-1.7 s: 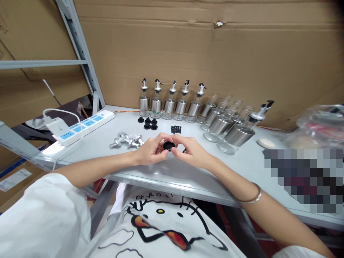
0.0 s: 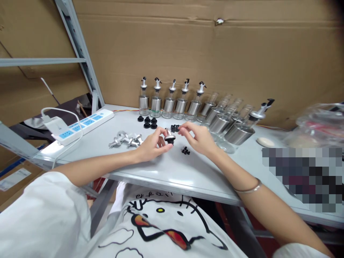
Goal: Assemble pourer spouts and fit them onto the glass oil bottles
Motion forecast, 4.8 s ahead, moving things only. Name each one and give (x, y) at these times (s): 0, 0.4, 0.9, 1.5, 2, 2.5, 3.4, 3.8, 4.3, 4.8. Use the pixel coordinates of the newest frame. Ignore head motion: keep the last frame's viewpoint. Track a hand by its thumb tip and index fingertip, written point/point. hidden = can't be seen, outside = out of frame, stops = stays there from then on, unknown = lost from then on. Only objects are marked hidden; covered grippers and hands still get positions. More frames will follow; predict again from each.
silver pourer spout with black stopper: (170, 138) (170, 142) (171, 146) (174, 142) (174, 140) (172, 139) (172, 138) (171, 139) stops
black spout lever: (179, 128) (179, 128) (184, 136) (179, 131) (176, 130) (173, 128) (175, 127) (174, 127) stops
left hand: (172, 146)/(165, 138) (170, 151)/(172, 141) (170, 154)/(177, 147) (171, 151)/(176, 139) (172, 149)/(173, 126) (172, 149)/(172, 126) (171, 145)/(174, 125) (171, 146)/(174, 125) (171, 150)/(175, 129) (169, 151)/(173, 132)
right hand: (181, 130)/(179, 132) (184, 136)/(180, 134) (188, 137)/(189, 138) (183, 133)/(184, 135) (181, 134)/(183, 137) (180, 133)/(181, 136) (179, 134)/(180, 138) (178, 135)/(179, 139) (170, 146)/(178, 143) (169, 147)/(177, 146)

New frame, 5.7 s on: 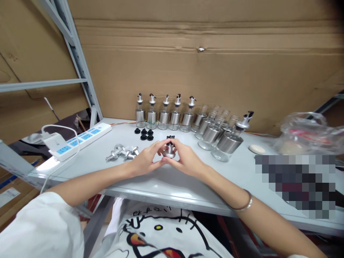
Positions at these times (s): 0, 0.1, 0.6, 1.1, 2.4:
silver pourer spout with black stopper: (169, 150) (169, 150) (177, 139) (201, 122) (179, 166)
black spout lever: (170, 144) (170, 144) (171, 138) hidden (182, 161)
glass oil bottle with steel sleeve: (210, 135) (210, 135) (210, 135) (209, 135) (171, 167)
left hand: (167, 161)/(172, 140) (167, 160)/(172, 139) (163, 159)/(171, 140) (164, 163)/(176, 148) (170, 198)/(183, 164)
right hand: (163, 158)/(163, 145) (163, 158)/(163, 145) (171, 145)/(174, 135) (194, 121)/(196, 120) (169, 185)/(169, 147)

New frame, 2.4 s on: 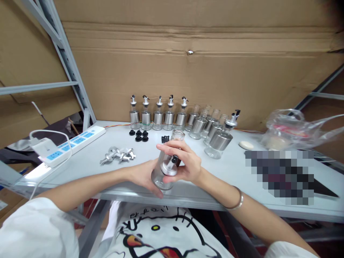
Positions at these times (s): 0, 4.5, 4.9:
silver pourer spout with black stopper: (171, 165) (166, 136) (166, 124)
black spout lever: (174, 160) hidden (167, 116)
glass oil bottle with steel sleeve: (166, 166) (165, 167) (164, 156)
left hand: (165, 197)/(177, 163) (166, 195)/(167, 176) (168, 182)/(172, 159)
right hand: (162, 184)/(161, 146) (166, 153)/(161, 128) (161, 158)/(157, 132)

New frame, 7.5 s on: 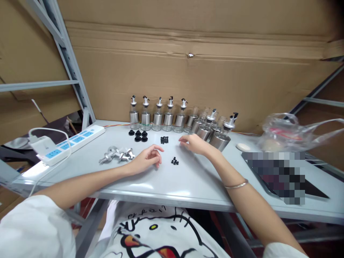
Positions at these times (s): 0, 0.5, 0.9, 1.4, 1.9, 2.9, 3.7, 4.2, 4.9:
silver pourer spout: hidden (127, 153) (128, 152) (154, 150) (159, 155) (162, 161) stops
small black spout cap: hidden hidden hidden hidden hidden (175, 156) (168, 155) stops
left hand: (162, 158)/(163, 153) (130, 154)/(139, 144) (129, 154)/(136, 150) (155, 156)/(152, 150) (162, 164)/(159, 158) (161, 172)/(167, 165) stops
right hand: (182, 143)/(179, 143) (179, 148)/(178, 149) (178, 149)/(177, 147) (171, 148)/(173, 150) (163, 154)/(164, 159) (177, 156)/(175, 158) (165, 158)/(167, 155) (167, 157)/(167, 157) (170, 159)/(168, 158)

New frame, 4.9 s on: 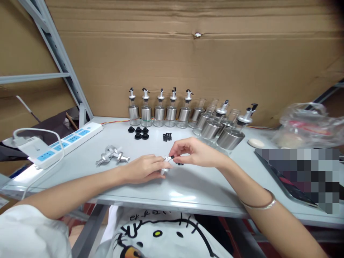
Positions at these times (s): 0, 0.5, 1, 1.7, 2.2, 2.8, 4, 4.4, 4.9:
right hand: (174, 161)/(171, 159) (173, 159)/(164, 157) (172, 159)/(164, 162) (170, 158)/(171, 161) (169, 158)/(173, 163) (167, 158)/(176, 165) (167, 153)/(171, 161) (164, 155)/(177, 165) (169, 153)/(171, 157)

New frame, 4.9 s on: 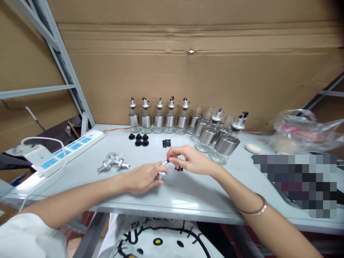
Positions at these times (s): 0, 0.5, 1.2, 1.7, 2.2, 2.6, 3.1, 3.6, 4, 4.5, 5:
silver pourer spout: (162, 169) (162, 170) (162, 168) (162, 169) (163, 162) (164, 155) (167, 153) (164, 156) (162, 158) stops
black ribbed stopper: (138, 143) (138, 143) (138, 143) (138, 143) (138, 143) (138, 143) (149, 144) (156, 156) (156, 158) stops
left hand: (163, 182)/(166, 175) (163, 184)/(166, 177) (163, 180)/(165, 174) (162, 179)/(165, 174) (157, 164)/(157, 157) (134, 136)/(134, 140) (145, 146)/(143, 147) (153, 155)/(152, 157) (153, 159)/(152, 159) stops
right hand: (168, 159)/(170, 163) (169, 162)/(171, 167) (170, 160)/(171, 165) (169, 155)/(170, 161) (165, 159)/(167, 160) (168, 152)/(169, 153) (169, 150)/(170, 152) (164, 157)/(170, 156) (164, 160)/(168, 161) (166, 161)/(167, 167) (165, 162)/(165, 167)

